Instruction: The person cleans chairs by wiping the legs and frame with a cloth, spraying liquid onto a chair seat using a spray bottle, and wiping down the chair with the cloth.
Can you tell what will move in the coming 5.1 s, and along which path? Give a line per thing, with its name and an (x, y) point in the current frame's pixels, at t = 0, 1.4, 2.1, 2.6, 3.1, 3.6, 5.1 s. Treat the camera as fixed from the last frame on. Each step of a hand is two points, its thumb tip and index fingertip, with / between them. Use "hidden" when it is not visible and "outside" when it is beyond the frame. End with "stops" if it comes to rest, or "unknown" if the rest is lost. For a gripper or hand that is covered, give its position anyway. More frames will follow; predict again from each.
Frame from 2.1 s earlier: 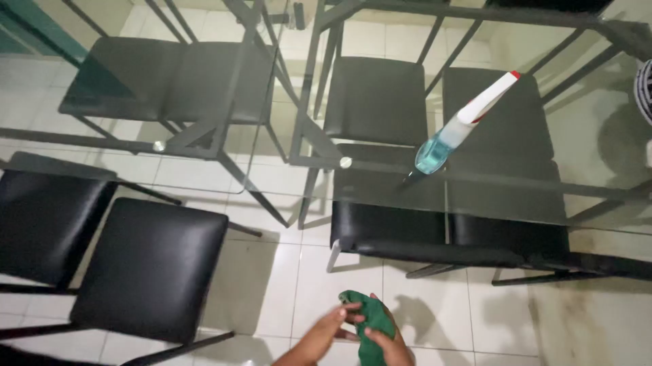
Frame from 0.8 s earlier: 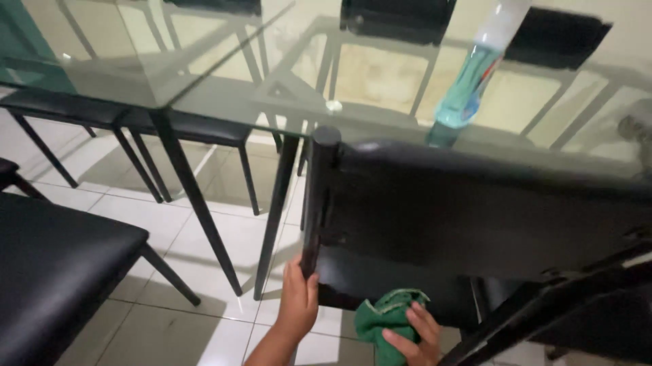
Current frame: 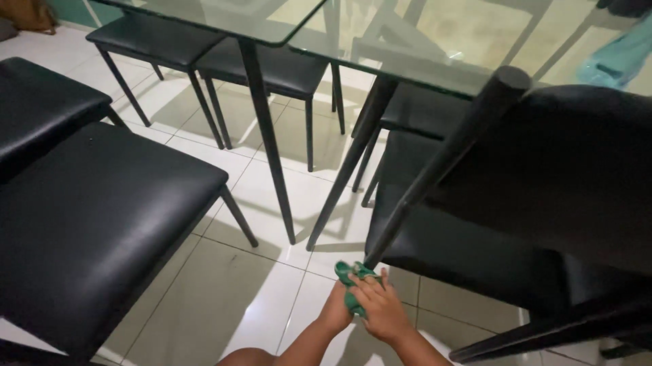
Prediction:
green cleaning cloth: (356, 284) (354, 263) (359, 264) (375, 226) (401, 263) (365, 260) (582, 257)
left hand: (359, 295)/(367, 283) (357, 289)/(353, 261) (355, 293)/(354, 265) (350, 285)/(350, 267) (356, 284)/(354, 270) (358, 287)/(354, 268) (446, 285)/(464, 261)
right hand: (362, 311)/(350, 286) (350, 290)/(342, 262) (357, 289)/(349, 266) (362, 247)/(361, 227) (388, 275)/(418, 258) (353, 274)/(361, 253) (571, 273)/(578, 269)

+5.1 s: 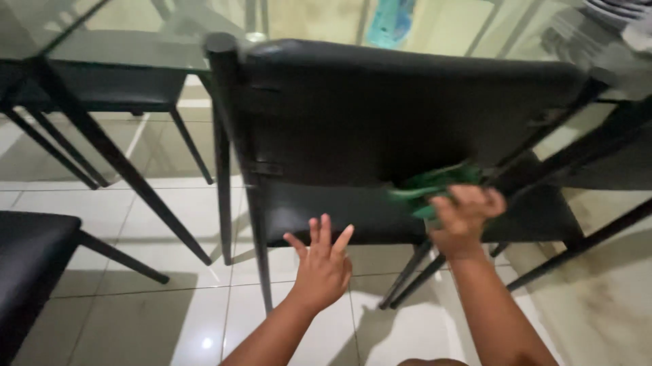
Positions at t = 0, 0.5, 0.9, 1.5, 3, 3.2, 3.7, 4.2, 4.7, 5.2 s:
green cleaning cloth: (436, 191) (463, 195) (411, 276) (408, 259) (398, 283) (406, 267) (398, 283) (446, 201) (439, 230) (414, 239)
left hand: (345, 254)/(348, 227) (369, 250)/(373, 215) (359, 245)/(374, 213) (356, 245)/(373, 216) (357, 243)/(375, 214) (356, 244)/(374, 214) (355, 244)/(373, 215) (358, 243)/(372, 216) (355, 248)/(370, 217) (353, 244)/(369, 216)
right hand: (433, 208)/(435, 203) (437, 197)/(489, 185) (410, 260)/(440, 252) (402, 257)/(431, 252) (393, 273)/(411, 267) (399, 256)/(427, 252) (395, 278)/(415, 263) (443, 186)/(481, 175) (426, 226)/(463, 216) (411, 240)/(436, 232)

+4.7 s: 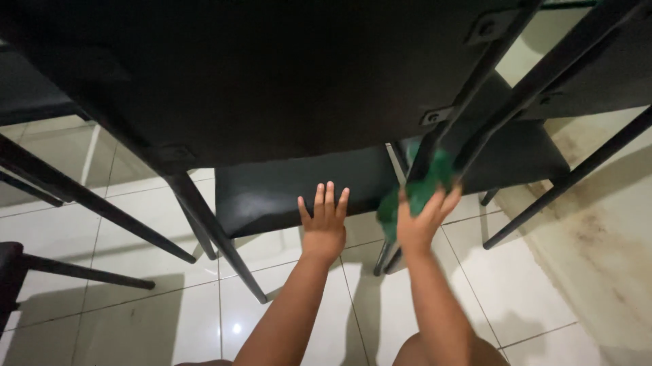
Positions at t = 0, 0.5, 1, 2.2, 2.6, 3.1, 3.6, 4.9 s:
green cleaning cloth: (416, 195) (393, 207) (422, 153) (384, 245) (386, 238) (386, 253) (316, 280) (247, 241)
left hand: (334, 225)/(345, 191) (331, 221)/(343, 190) (334, 221)/(346, 191) (337, 219)/(351, 189) (340, 218)/(351, 187) (334, 260)/(341, 218) (216, 296)/(199, 268) (224, 304)/(211, 272)
right hand: (402, 193)/(439, 177) (391, 209)/(416, 196) (421, 143)/(468, 125) (381, 242)/(402, 235) (385, 228)/(408, 223) (383, 254)/(403, 243) (313, 283)/(318, 262) (263, 266)/(234, 255)

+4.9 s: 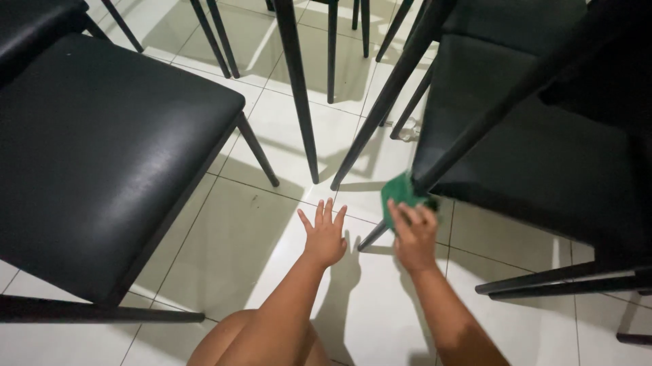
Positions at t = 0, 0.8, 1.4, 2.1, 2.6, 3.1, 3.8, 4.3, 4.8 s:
green cleaning cloth: (403, 198) (384, 227) (452, 151) (471, 144) (433, 234) (440, 201) (451, 206) (560, 214) (448, 176)
left hand: (342, 243)/(343, 207) (346, 246)/(348, 210) (368, 251)/(382, 212) (366, 251)/(382, 212) (376, 236)/(383, 199) (405, 216)/(398, 197) (400, 214)/(394, 201) stops
right hand: (404, 229)/(388, 205) (391, 257)/(377, 232) (429, 182)/(449, 150) (441, 170)/(492, 135) (433, 259)/(428, 233) (430, 227)/(432, 191) (444, 243)/(448, 210) (537, 246)/(550, 215) (431, 205)/(433, 175)

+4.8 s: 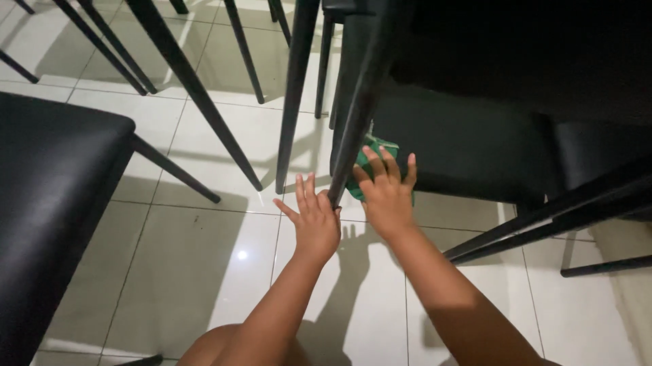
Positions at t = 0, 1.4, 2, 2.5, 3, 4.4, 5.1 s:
green cleaning cloth: (371, 165) (440, 166) (512, 188) (534, 197) (474, 244) (420, 278) (364, 247)
left hand: (339, 211)/(325, 197) (340, 210)/(329, 196) (337, 211)/(325, 194) (425, 217)/(448, 186) (442, 197)/(475, 177) (440, 210)/(468, 189) (306, 255)/(297, 213)
right hand: (362, 196)/(355, 166) (438, 216)/(435, 170) (492, 224)/(509, 184) (530, 195)/(574, 200) (477, 239)/(511, 236) (441, 260)/(453, 257) (370, 233)/(365, 228)

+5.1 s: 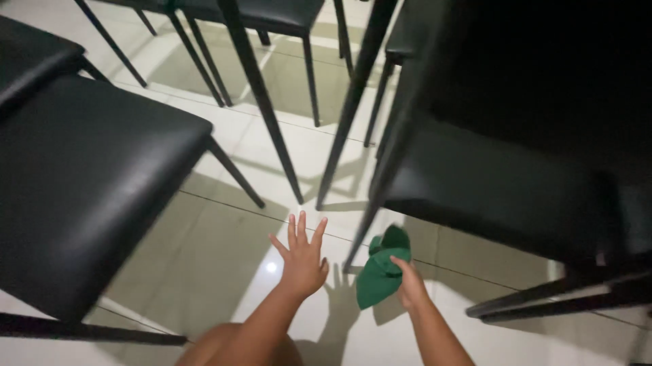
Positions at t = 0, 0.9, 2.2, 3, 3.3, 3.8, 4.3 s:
green cleaning cloth: (383, 268) (387, 252) (379, 235) (376, 244) (357, 271) (385, 228) (361, 273)
left hand: (326, 260)/(325, 220) (314, 255)/(310, 217) (315, 256)/(314, 219) (312, 254)/(314, 218) (314, 254)/(314, 219) (312, 254)/(314, 219) (313, 259)/(311, 223)
right hand: (391, 256)/(387, 251) (375, 261)/(404, 252) (366, 251)/(365, 226) (358, 263)/(367, 235) (361, 290)/(341, 276) (370, 257)/(354, 236) (348, 288)/(347, 284)

